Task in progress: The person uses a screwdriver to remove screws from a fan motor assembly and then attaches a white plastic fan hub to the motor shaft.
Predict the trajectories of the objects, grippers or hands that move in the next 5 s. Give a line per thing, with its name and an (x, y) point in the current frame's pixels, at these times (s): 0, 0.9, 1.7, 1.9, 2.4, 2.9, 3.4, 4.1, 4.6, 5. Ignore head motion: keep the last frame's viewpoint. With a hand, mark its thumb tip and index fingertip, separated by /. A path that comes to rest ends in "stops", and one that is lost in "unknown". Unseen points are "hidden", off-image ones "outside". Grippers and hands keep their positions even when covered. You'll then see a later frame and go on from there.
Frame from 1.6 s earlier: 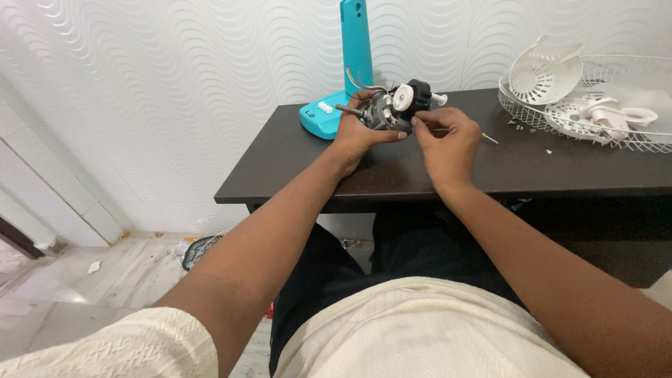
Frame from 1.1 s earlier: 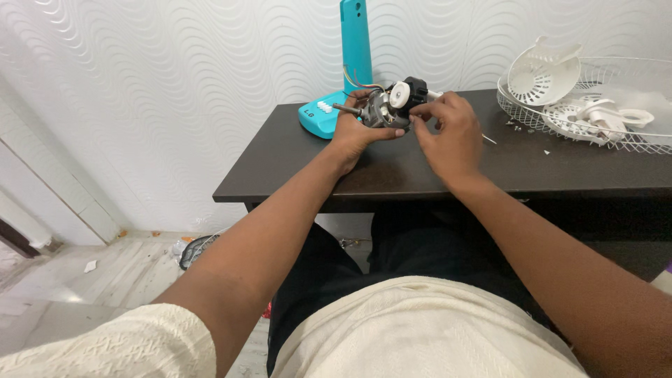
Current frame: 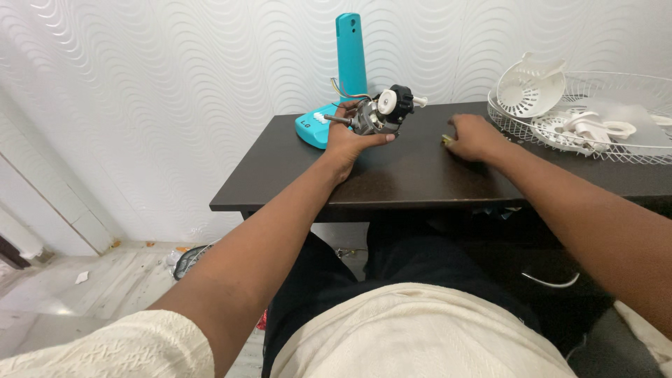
yellow screwdriver: (448, 141) (441, 108) (440, 111) (439, 110) (441, 111) (441, 114) (443, 118) (446, 121) (442, 117) (441, 110)
right hand: (450, 143)/(452, 125) (462, 101)/(466, 96) (456, 102)/(466, 101) (454, 105)/(468, 96) (461, 98)/(476, 103) (465, 110)/(459, 97) (466, 109)/(474, 102) (466, 103)/(476, 103) (461, 103)/(475, 119) (457, 92)/(462, 87)

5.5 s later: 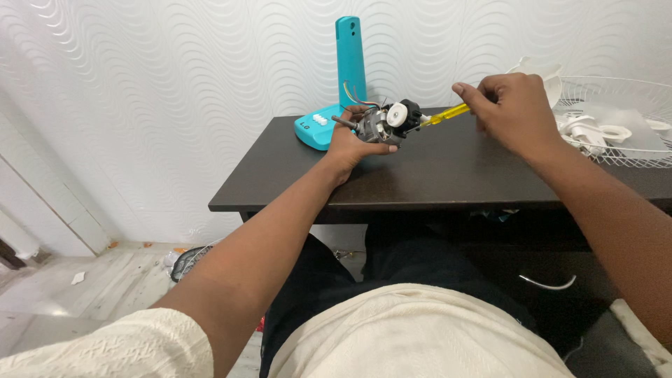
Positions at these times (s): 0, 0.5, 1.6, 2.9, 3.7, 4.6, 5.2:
grey fan motor with black gearbox: (385, 123) (385, 122) (385, 123) (388, 125) (392, 127) (397, 138) (398, 137)
yellow screwdriver: (443, 116) (440, 111) (444, 125) (444, 116) (446, 122) (447, 141) (450, 147)
left hand: (393, 151)/(370, 110) (392, 151)/(370, 110) (392, 152)/(370, 112) (394, 153)/(373, 113) (397, 155)/(376, 113) (399, 166)/(386, 122) (400, 165)/(386, 122)
right hand: (461, 95)/(475, 111) (463, 101)/(458, 90) (461, 107)/(476, 123) (461, 111)/(462, 100) (461, 113)/(471, 107) (453, 147)/(460, 134) (448, 155)/(460, 145)

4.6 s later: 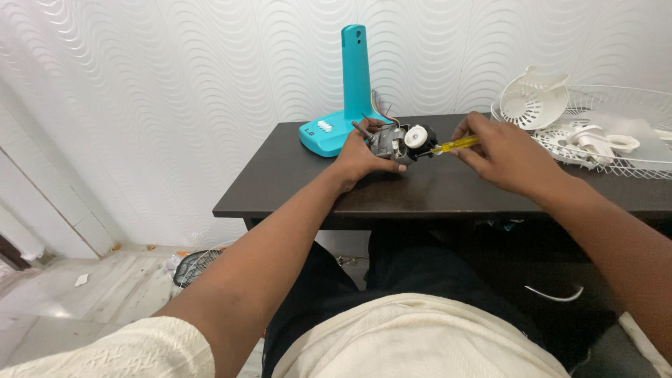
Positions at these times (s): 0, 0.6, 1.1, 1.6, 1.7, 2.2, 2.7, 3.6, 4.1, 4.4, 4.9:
yellow screwdriver: (449, 146) (452, 152) (450, 151) (445, 156) (451, 157) (449, 152) (453, 152) (482, 155) (479, 171) stops
right hand: (456, 153)/(463, 140) (451, 161)/(462, 151) (443, 160)/(454, 148) (441, 156)/(456, 165) (447, 163)/(457, 156) (449, 158)/(458, 151) (444, 154)/(453, 151) (481, 156)/(490, 162) (518, 162)/(521, 156) (515, 162)/(516, 154) (507, 164)/(511, 154)

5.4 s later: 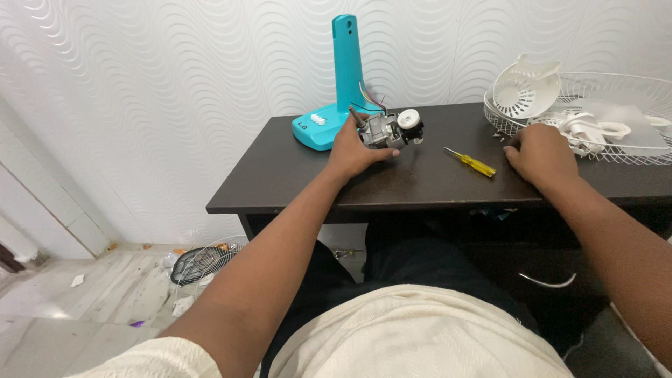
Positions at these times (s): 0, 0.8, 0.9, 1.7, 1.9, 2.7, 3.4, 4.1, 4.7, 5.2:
grey fan motor with black gearbox: (391, 129) (389, 129) (389, 129) (391, 132) (387, 130) (369, 115) stops
yellow screwdriver: (471, 163) (471, 163) (471, 163) (471, 163) (471, 163) (471, 163) (471, 163) (461, 144) (451, 126) (427, 107)
left hand: (396, 154)/(368, 118) (393, 154)/(367, 117) (394, 153)/(367, 116) (398, 157)/(366, 120) (395, 155)/(364, 114) (384, 139)/(355, 109) stops
right hand: (507, 153)/(514, 149) (504, 156)/(499, 148) (502, 155)/(498, 147) (498, 148)/(495, 136) (488, 138)/(485, 126) (394, 120)/(395, 114) (390, 121)/(389, 115) (426, 124)/(422, 116) (450, 133)/(450, 123) (425, 111)/(423, 104)

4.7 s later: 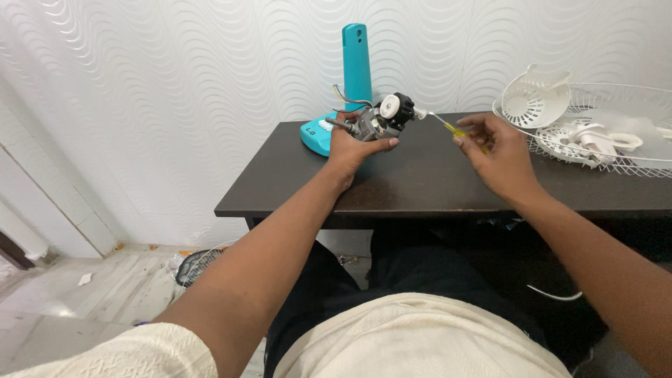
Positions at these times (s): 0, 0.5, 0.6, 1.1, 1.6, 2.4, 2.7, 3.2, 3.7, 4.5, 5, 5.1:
grey fan motor with black gearbox: (380, 119) (382, 121) (382, 121) (383, 123) (388, 129) stops
yellow screwdriver: (460, 134) (436, 115) (434, 116) (431, 117) (437, 123) stops
left hand: (394, 144)/(362, 113) (395, 146)/(365, 115) (396, 146)/(365, 115) (395, 148)/(365, 114) (398, 156)/(372, 116) (397, 156)/(372, 116) (397, 157)/(374, 116) stops
right hand: (458, 142)/(459, 131) (435, 118)/(432, 112) (434, 120)/(430, 112) (432, 120)/(428, 113) (439, 131)/(445, 120) (434, 131)/(445, 112) (432, 123)/(446, 118) (438, 127)/(451, 125) (437, 133)/(448, 117) (438, 130)/(444, 112) (441, 134)/(449, 118) (441, 132)/(452, 122)

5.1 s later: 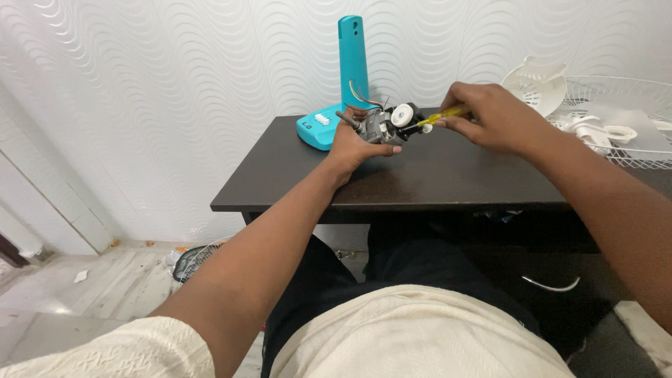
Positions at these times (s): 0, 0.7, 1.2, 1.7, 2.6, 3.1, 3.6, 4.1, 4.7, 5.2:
grey fan motor with black gearbox: (390, 124) (392, 126) (392, 127) (395, 129) (398, 133) stops
yellow screwdriver: (436, 118) (440, 123) (439, 122) (440, 120) (443, 131) (439, 136) (438, 137) (446, 133) (453, 142) (448, 146)
left hand: (396, 152)/(377, 111) (399, 153)/(374, 113) (398, 154)/(377, 113) (399, 158)/(377, 114) (402, 160)/(388, 120) (403, 162)/(390, 123) stops
right hand: (441, 125)/(452, 115) (440, 129)/(450, 117) (439, 129)/(447, 116) (440, 130)/(445, 117) (435, 142)/(440, 132) (437, 135)/(452, 153) (442, 145)/(441, 134) (438, 137)/(442, 136) (450, 152)/(449, 140) (443, 154)/(442, 142)

